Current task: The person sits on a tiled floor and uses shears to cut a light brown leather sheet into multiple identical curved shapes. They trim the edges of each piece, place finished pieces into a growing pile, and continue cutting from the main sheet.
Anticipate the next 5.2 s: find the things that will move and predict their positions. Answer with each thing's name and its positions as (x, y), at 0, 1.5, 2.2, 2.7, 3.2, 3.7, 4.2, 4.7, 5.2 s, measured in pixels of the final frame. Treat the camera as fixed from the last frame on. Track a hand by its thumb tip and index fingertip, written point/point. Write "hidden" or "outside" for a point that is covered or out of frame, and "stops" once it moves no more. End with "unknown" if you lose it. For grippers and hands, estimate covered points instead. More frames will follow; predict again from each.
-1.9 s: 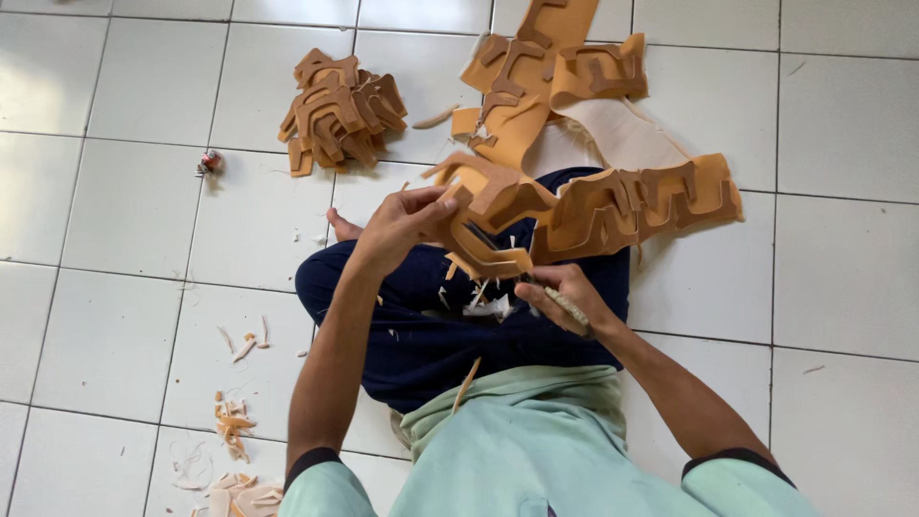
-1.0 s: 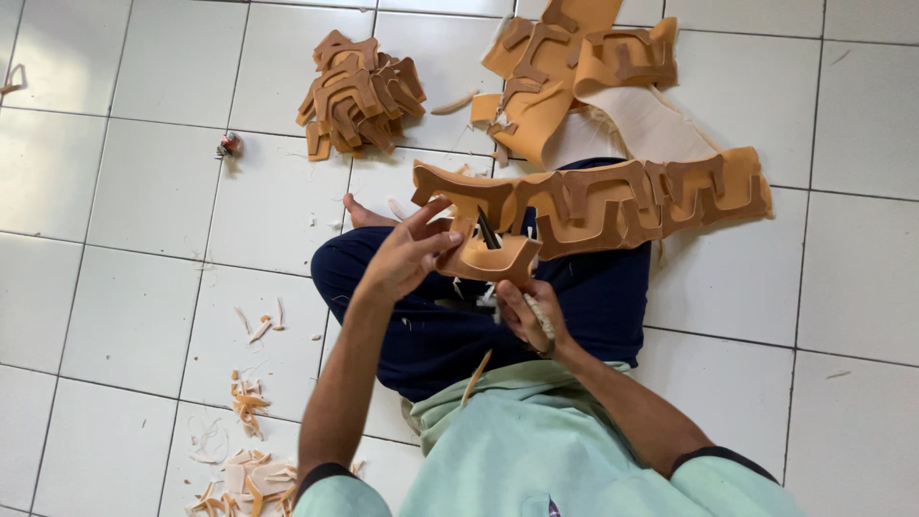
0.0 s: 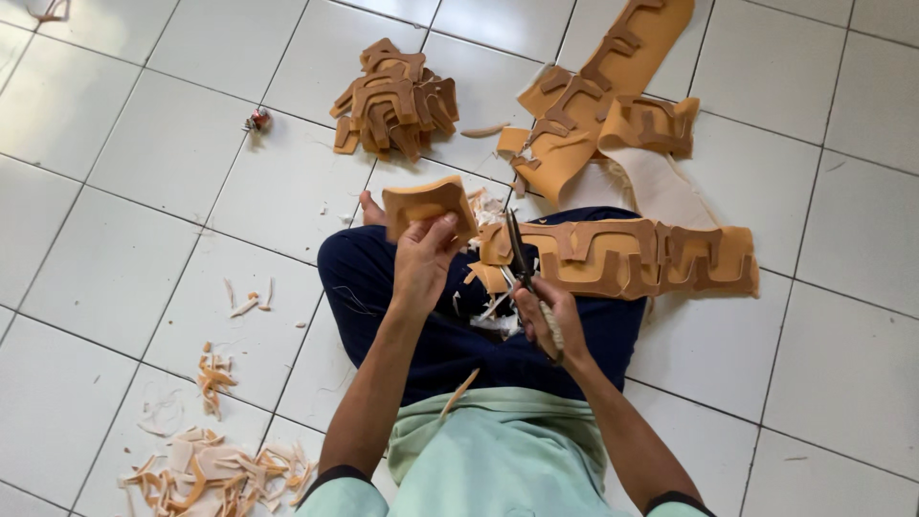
metal shears with wrapped handle: (527, 281) (531, 284) (522, 288) (515, 286) (530, 290) (550, 291) (553, 304) (528, 333) (511, 309)
long light brown leather sheet: (625, 258) (625, 258) (625, 258) (625, 258) (625, 258) (625, 258) (614, 255) (610, 252) (598, 256)
curved brown leather piece: (428, 205) (443, 196) (460, 238) (457, 251) (465, 270) (418, 123) (412, 114) stops
left hand: (449, 216)/(453, 207) (470, 226)/(463, 205) (478, 243)/(478, 222) (453, 221)/(450, 195) (475, 246)/(476, 220) (398, 115)/(384, 99) (490, 233)/(467, 247) (479, 220)/(476, 218) (487, 248)/(476, 236)
right hand: (521, 294)/(513, 300) (529, 297)/(508, 290) (511, 297)/(503, 295) (508, 296)/(503, 300) (524, 303)/(510, 302) (549, 294)/(537, 312) (557, 304)/(537, 323) (524, 334)/(514, 352) (507, 308)/(497, 326)

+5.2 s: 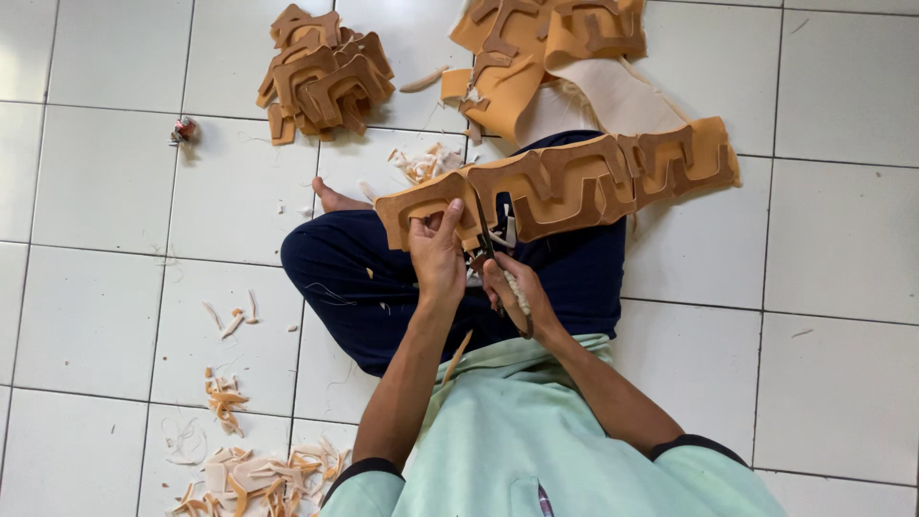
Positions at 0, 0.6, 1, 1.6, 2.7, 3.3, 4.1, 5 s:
metal shears with wrapped handle: (492, 261) (500, 247) (498, 254) (515, 246) (513, 260) (518, 255) (527, 244) (611, 261)
long light brown leather sheet: (563, 187) (601, 180) stops
curved brown leather piece: (427, 205) (413, 206) (407, 213) (408, 193) (447, 222) (442, 248) (344, 86) (340, 69)
left hand: (454, 206)/(441, 197) (429, 200)/(428, 192) (437, 210)/(435, 201) (444, 210)/(440, 193) (441, 203)/(444, 188) (446, 221)/(451, 205) (326, 93)/(301, 70) (587, 187)/(566, 178)
right hand: (488, 262)/(484, 282) (494, 249)/(492, 272) (490, 261)/(493, 281) (512, 258)/(506, 271) (506, 269)/(505, 283) (520, 267)/(509, 272) (529, 251)/(523, 274) (612, 263)/(585, 277)

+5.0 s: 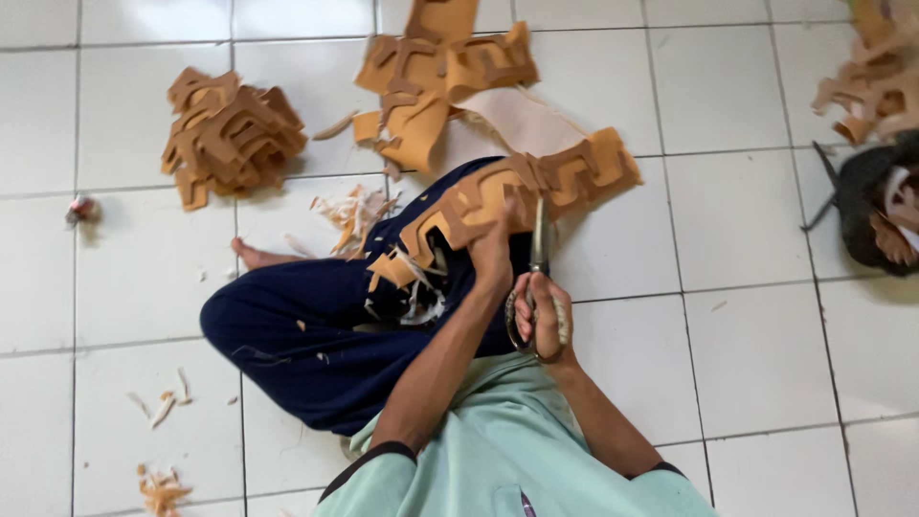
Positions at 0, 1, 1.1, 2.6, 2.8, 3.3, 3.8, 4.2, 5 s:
metal shears with wrapped handle: (538, 273) (456, 276) (453, 270) (462, 272) (454, 285) (451, 306) (420, 317) (424, 293) (428, 264)
long light brown leather sheet: (514, 198) (479, 191) (479, 191) (450, 209) (457, 213) (434, 212) (431, 220) (435, 222) (465, 219)
curved brown leather piece: hidden hidden hidden hidden hidden hidden hidden (379, 301) (307, 242)
left hand: (508, 206)/(489, 200) (410, 235)/(402, 221) (410, 236)/(403, 222) (371, 246)/(368, 220) (389, 258)/(381, 231) (333, 238)/(328, 217) (360, 263)/(350, 238) (337, 277)/(335, 235) (334, 239)/(328, 222)
right hand: (539, 275)/(519, 292) (451, 275)/(447, 299) (450, 273)/(448, 298) (459, 274)/(452, 290) (433, 280)/(423, 294) (434, 307)/(448, 324) (405, 298)/(402, 315) (419, 303)/(412, 309) (428, 274)/(423, 284)

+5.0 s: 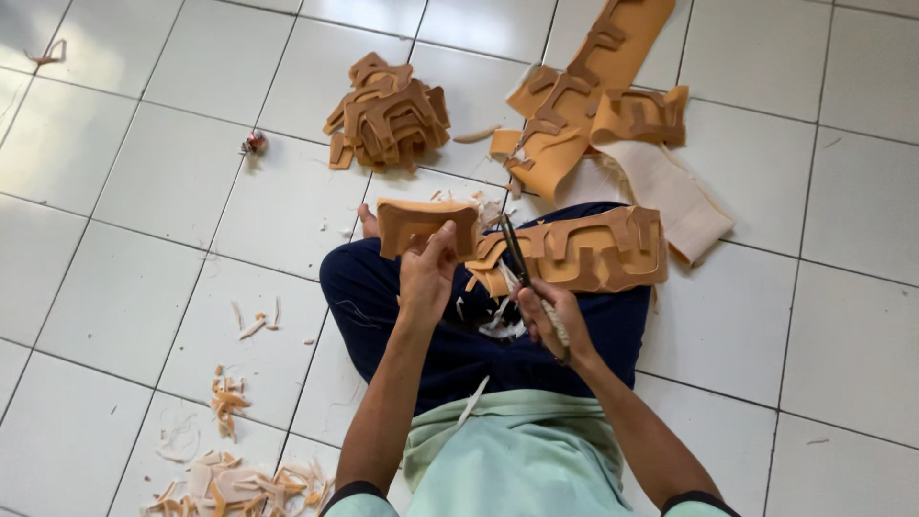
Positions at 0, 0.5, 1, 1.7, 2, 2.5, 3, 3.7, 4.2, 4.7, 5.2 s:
metal shears with wrapped handle: (526, 283) (524, 289) (530, 305) (529, 307) (521, 309) (521, 299) (529, 308) (549, 319) (531, 330) (518, 337) (510, 323)
long light brown leather sheet: (582, 251) (582, 251) (582, 251) (582, 251) (582, 251) (582, 251) (582, 251) (560, 253) (546, 246) (542, 246) (541, 256)
curved brown leather piece: (427, 225) (431, 233) (444, 237) (466, 265) (458, 263) (469, 283) (441, 219) (402, 118) stops
left hand: (450, 231)/(448, 215) (461, 244)/(461, 232) (470, 264)/(466, 237) (486, 269)/(483, 254) (454, 242)/(459, 225) (469, 259)/(470, 232) (423, 202)/(378, 176) (514, 253)/(499, 264) (466, 226)/(460, 233) (468, 240)/(464, 230) (477, 265)/(471, 248)
right hand: (524, 292)/(512, 300) (525, 295)/(516, 311) (523, 315)/(525, 328) (518, 313)/(514, 323) (514, 324)/(508, 327) (515, 308)/(507, 317) (529, 319)/(530, 335) (555, 318)/(536, 341) (527, 335)/(518, 354) (510, 340)/(497, 347) (504, 331)/(498, 342)

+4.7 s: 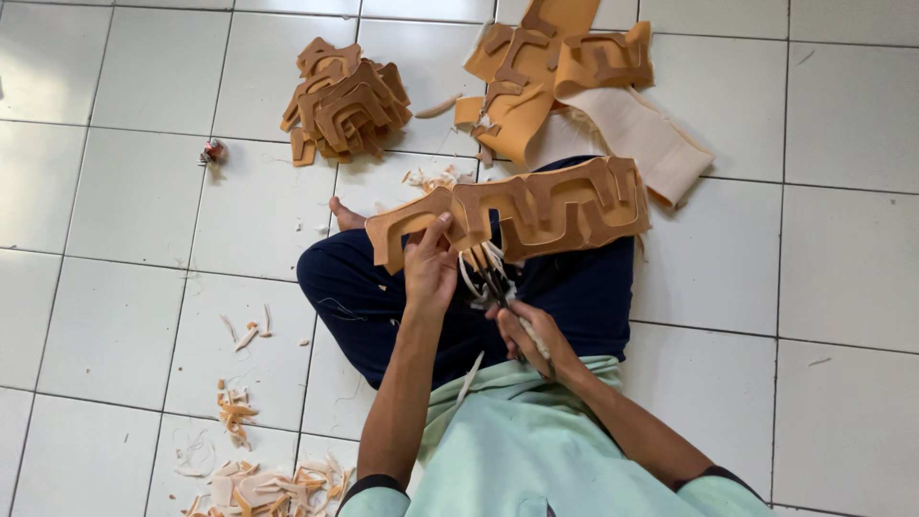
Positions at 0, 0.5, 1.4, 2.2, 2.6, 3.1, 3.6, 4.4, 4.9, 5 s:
metal shears with wrapped handle: (508, 307) (498, 295) (504, 288) (524, 290) (520, 283) (517, 275) (527, 276) (557, 279) (590, 277) (606, 276)
long light brown leather sheet: (514, 213) (516, 223) (562, 217) stops
curved brown leather piece: hidden (419, 240) (410, 249) (427, 225) (453, 239) (460, 250) (467, 265) (356, 101) stops
left hand: (443, 218)/(438, 208) (455, 241)/(447, 226) (437, 248)/(435, 235) (465, 269)/(462, 240) (469, 241)/(470, 224) (455, 218)/(456, 200) (469, 238)/(473, 222) (387, 170)/(399, 164) (524, 268)/(533, 257) (540, 258)/(556, 247)
right hand: (500, 311)/(490, 320) (492, 303)/(489, 315) (499, 295)/(493, 304) (520, 307)/(509, 306) (512, 293)/(495, 284) (513, 283)/(512, 299) (531, 290)/(514, 295) (563, 275)/(543, 296) (599, 274)/(571, 290) (615, 271)/(586, 284)

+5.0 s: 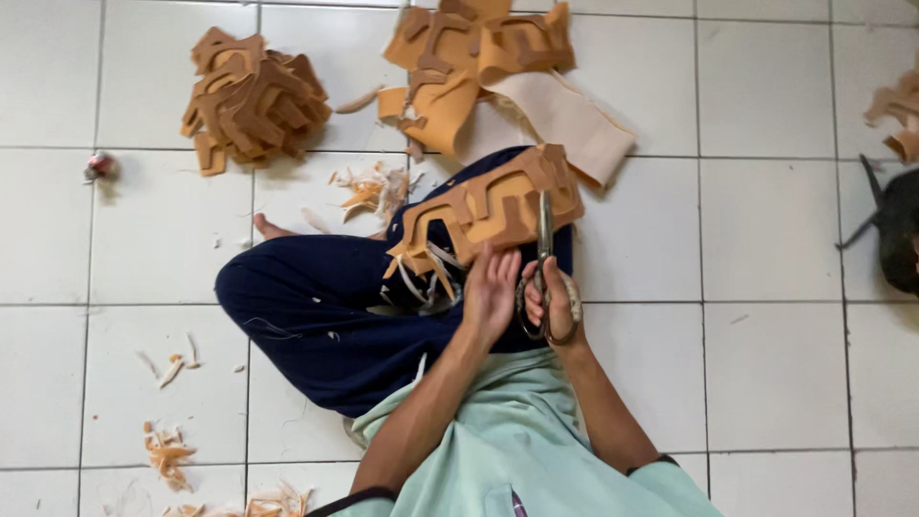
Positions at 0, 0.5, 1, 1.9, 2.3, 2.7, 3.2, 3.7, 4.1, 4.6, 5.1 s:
metal shears with wrapped handle: (546, 264) (506, 303) (478, 286) (493, 266) (503, 252) (537, 222) (565, 215) (544, 236) (517, 255) (486, 291) (632, 236)
long light brown leather sheet: (491, 205) (492, 189) (486, 202) (490, 197) (476, 187) (495, 157) (505, 152) (476, 181) (488, 205) (489, 224) (600, 167)
left hand: (482, 250)/(497, 237) (426, 209)/(418, 195) (436, 226)/(423, 208) (425, 217)/(425, 197) (427, 204)/(426, 192) (466, 182)/(470, 158) (491, 188)/(483, 182) (450, 228)/(449, 192) (460, 223)/(453, 193) (409, 181)/(418, 196) (500, 221)/(507, 198)
right hand: (554, 259)/(528, 274) (507, 301)/(490, 321) (473, 289)/(466, 303) (494, 272)/(477, 288) (500, 260)/(498, 281) (521, 230)/(528, 239) (558, 232)/(548, 235) (534, 256)/(543, 237) (502, 254)/(512, 276) (472, 305)/(469, 275) (605, 226)/(628, 217)

